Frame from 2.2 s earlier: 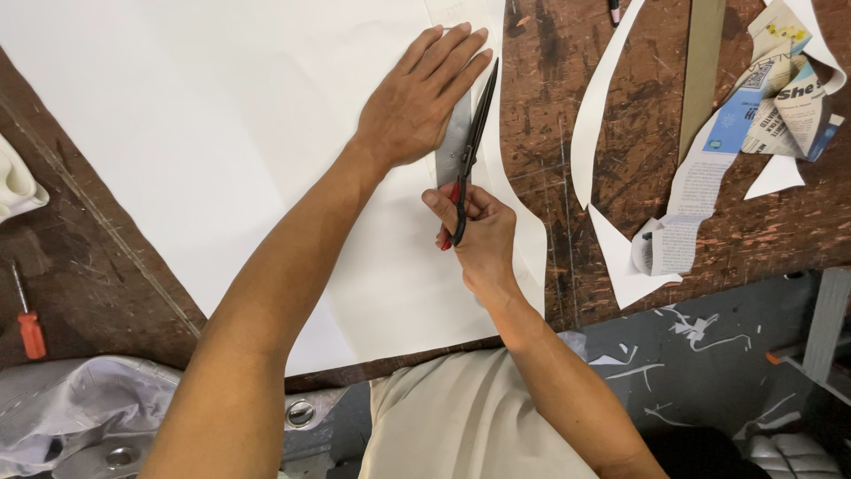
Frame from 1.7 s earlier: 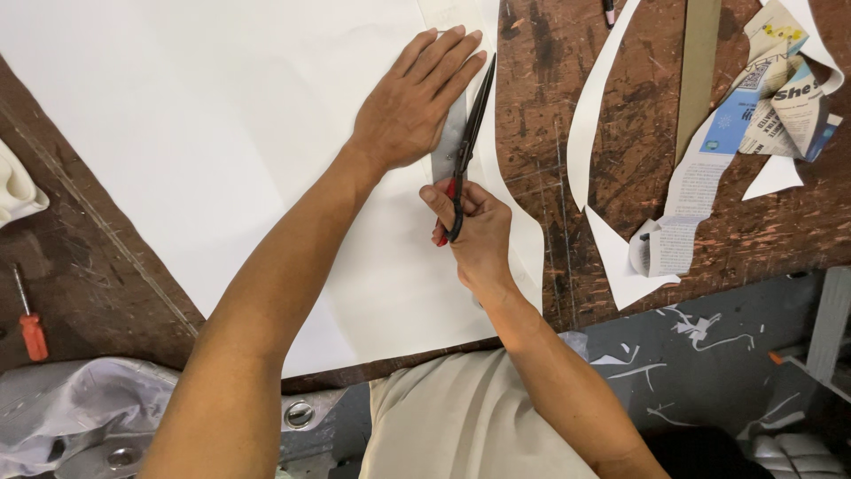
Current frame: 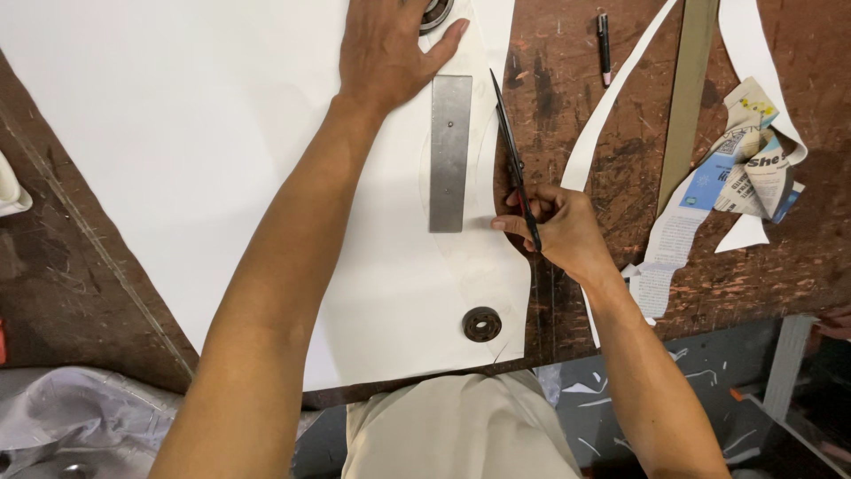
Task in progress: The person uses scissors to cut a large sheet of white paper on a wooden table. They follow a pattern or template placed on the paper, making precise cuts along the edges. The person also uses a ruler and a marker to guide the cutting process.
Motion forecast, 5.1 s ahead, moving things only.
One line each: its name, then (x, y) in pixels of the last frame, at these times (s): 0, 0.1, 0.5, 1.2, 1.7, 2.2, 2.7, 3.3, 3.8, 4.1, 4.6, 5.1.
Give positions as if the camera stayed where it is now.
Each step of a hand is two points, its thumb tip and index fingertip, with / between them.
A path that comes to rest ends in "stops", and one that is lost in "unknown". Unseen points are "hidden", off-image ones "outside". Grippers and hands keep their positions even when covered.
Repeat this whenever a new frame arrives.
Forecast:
red and black scissors: (515, 162) (512, 165) (505, 146) (483, 104) (482, 91) (478, 68) (470, 40) outside outside outside outside outside
large steel ball bearing: (431, 11) (432, 14) (426, 21) (420, 18) (422, 18) (424, 20) (422, 19) (419, 15) (419, 6) outside outside outside
left hand: (462, 33)/outside (462, 32)/outside (458, 29)/outside (444, 10)/outside (445, 7)/outside (447, 9)/outside (444, 10)/outside (445, 5)/outside outside outside outside outside
right hand: (496, 225)/(511, 213) (493, 222)/(508, 209) (491, 209)/(506, 196) (474, 175)/(490, 163) (474, 160)/(491, 150) (467, 136)/(485, 129) (456, 113)/(477, 104) (451, 84)/(473, 76) (500, 52)/(499, 55) outside outside outside

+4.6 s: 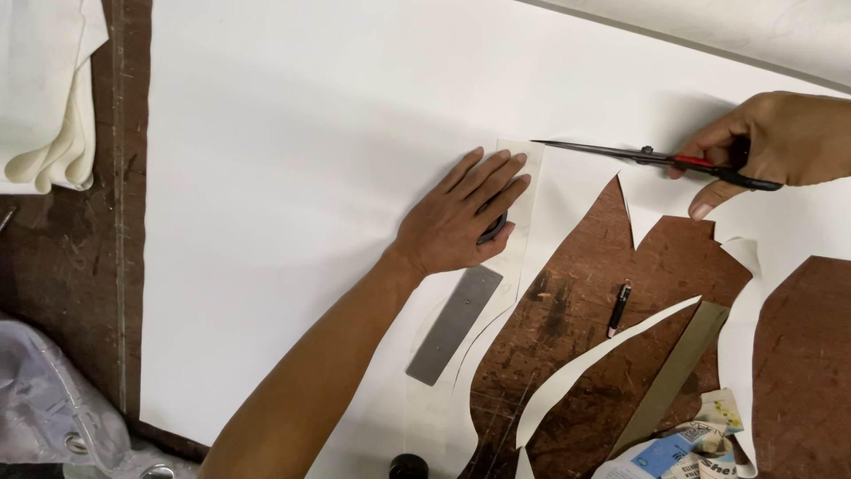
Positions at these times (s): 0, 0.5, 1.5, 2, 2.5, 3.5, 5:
red and black scissors: (646, 157) (629, 157) (617, 169) (746, 312) (728, 365) (728, 365) outside
flat steel ruler plate: (453, 325) (453, 325) (453, 325) (453, 325) (453, 325) (487, 280) (458, 284)
large steel ball bearing: (489, 224) (491, 226) (495, 225) (499, 211) (492, 206) (542, 180) hidden
small dark bearing: (408, 468) (408, 468) (408, 468) (408, 468) (408, 468) (408, 468) outside
left hand: (511, 224)/(524, 180) (512, 227)/(527, 180) (516, 231)/(531, 184) (520, 219)/(534, 175) (515, 221)/(530, 174) (530, 219)/(526, 143) outside
right hand: (708, 216)/(686, 186) (681, 219)/(683, 182) (668, 218)/(664, 188) (744, 371)/(789, 315) (468, 444)/(492, 399) (452, 321)/(508, 306) outside

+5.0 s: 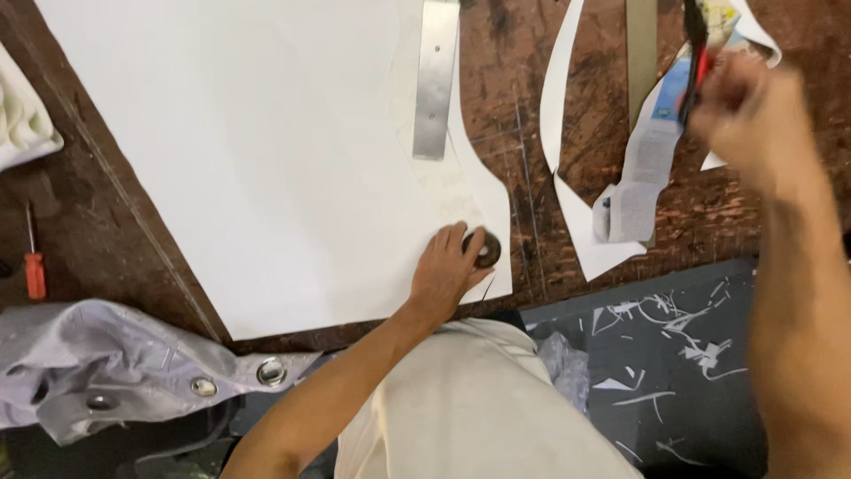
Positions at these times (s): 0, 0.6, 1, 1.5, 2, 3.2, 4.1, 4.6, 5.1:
red and black scissors: (697, 40) (559, 317) (511, 361) (505, 351) (504, 357) (503, 371) (480, 318) (478, 311) (474, 305)
small dark bearing: (483, 249) (489, 260) (497, 263) hidden hidden (485, 271) stops
curved white paper offcut: (489, 194) (512, 189) (524, 192) stops
left hand: (490, 270)/(482, 228) (493, 281)/(489, 236) (486, 267)/(492, 239) (485, 258)/(495, 225) (478, 261)/(492, 223) (483, 290)/(490, 258) (484, 284)/(494, 257) (489, 289)/(495, 256) (489, 290)/(495, 253)
right hand: (711, 123)/(702, 100) (547, 372)/(549, 345) (526, 408)/(523, 379) (521, 399)/(519, 368) (513, 398)/(515, 371) (500, 383)/(505, 364) (493, 371)/(512, 368) (498, 355)/(505, 345) (499, 328)/(501, 307)

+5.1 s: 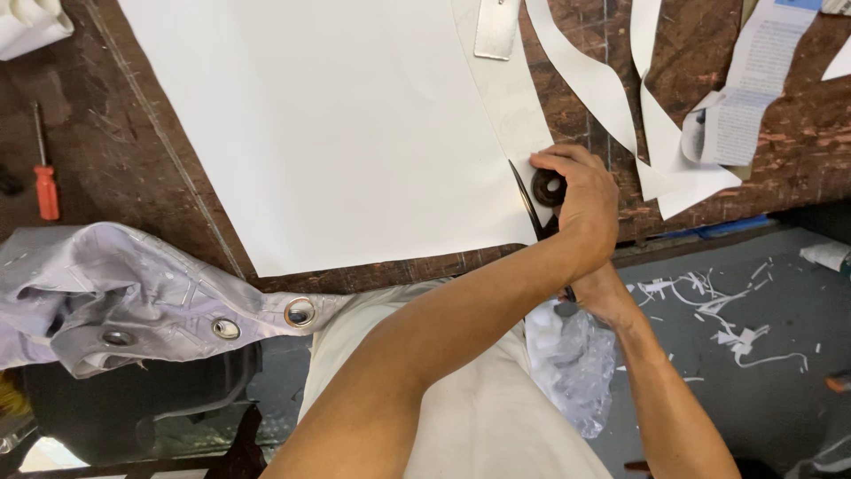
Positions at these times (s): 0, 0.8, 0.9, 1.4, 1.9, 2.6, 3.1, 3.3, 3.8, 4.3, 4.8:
red and black scissors: (536, 224) (547, 190) (547, 187) (545, 184) (543, 173) (530, 144) (514, 132) (515, 111) (515, 106) (508, 103) (497, 97)
flat steel ruler plate: (497, 27) (497, 27) (497, 27) (497, 27) (497, 27) (497, 27) (497, 27) outside outside outside outside
small dark bearing: (549, 186) (561, 173) (561, 171) (560, 168) (558, 168) hidden hidden hidden hidden hidden hidden
left hand: (548, 212)/(557, 168) (593, 157)/(570, 122) (596, 154)/(573, 118) (602, 145)/(578, 111) (599, 144)/(581, 110) (603, 135)/(594, 105) (597, 96)/(583, 49) (576, 34)/outside (564, 30)/outside stops
right hand: (550, 264)/(552, 242) (560, 253)/(564, 240) (560, 254)/(565, 245) (561, 220)/(563, 218) (550, 214)/(554, 197) (533, 195)/(535, 180) (522, 173)/(528, 158) (523, 181)/(531, 179) (524, 179)/(534, 181) (511, 175)/(518, 173) (490, 152)/(503, 127)

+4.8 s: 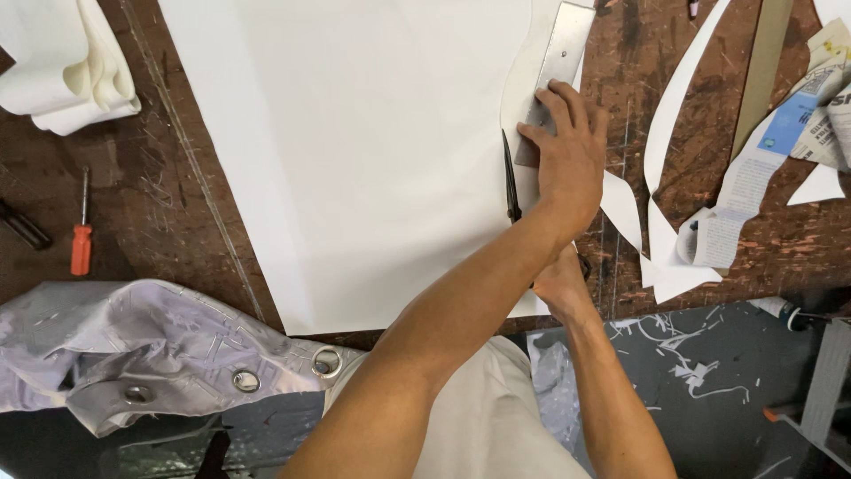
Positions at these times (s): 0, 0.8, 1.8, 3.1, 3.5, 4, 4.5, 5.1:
red and black scissors: (513, 210) (511, 203) (500, 187) (480, 142) (479, 132) (486, 119) (501, 110) (517, 114)
left hand: (573, 165)/(577, 98) (577, 169)/(581, 101) (569, 161)/(578, 93) (570, 142)/(572, 59) (571, 140)/(572, 60) (574, 132)/(580, 60) (575, 114)/(570, 55) (586, 111)/(566, 55)
right hand: (504, 259)/(515, 236) (497, 257)/(515, 229) (481, 256)/(491, 223) (441, 172)/(448, 187) (443, 156)/(446, 171) (453, 139)/(451, 151) (472, 138)/(471, 152) (492, 153)/(495, 157)

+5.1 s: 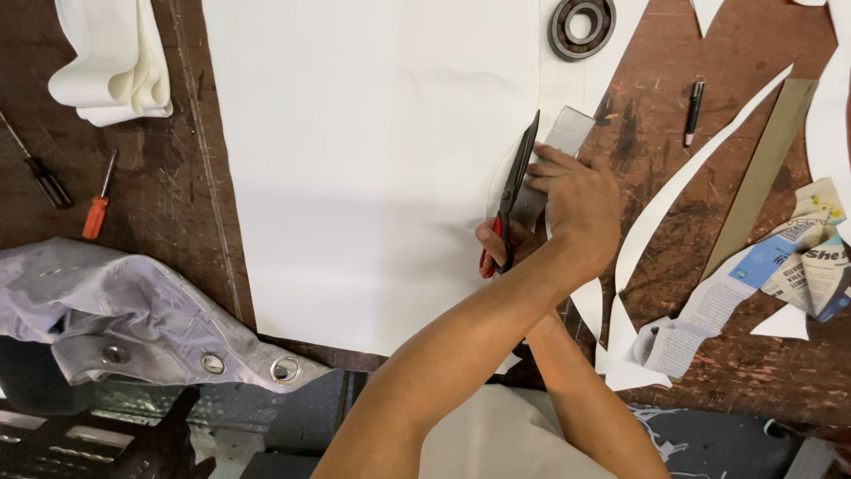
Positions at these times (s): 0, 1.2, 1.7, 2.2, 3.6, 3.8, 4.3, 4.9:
red and black scissors: (509, 197) (523, 238) (529, 193) (530, 191) (536, 138) (540, 133) (543, 110) (544, 92)
flat steel ruler plate: (551, 162) (527, 175) (527, 175) (527, 175) (527, 175) (527, 175) (527, 175) hidden
large steel ball bearing: (581, 25) hidden (598, 36) (591, 32) (570, 36) stops
left hand: (575, 211)/(568, 155) (590, 20)/outside (559, 46)/(573, 28) (556, 65)/(568, 11) (559, 75)/outside (566, 70)/outside (593, 51)/outside (595, 49)/outside
right hand: (477, 228)/(481, 230) (506, 238)/(508, 238) (503, 232)/(509, 229) (508, 233)/(513, 229) (525, 199)/(521, 179) (528, 183)/(526, 168) (522, 172)/(525, 156) (531, 146)/(534, 141)

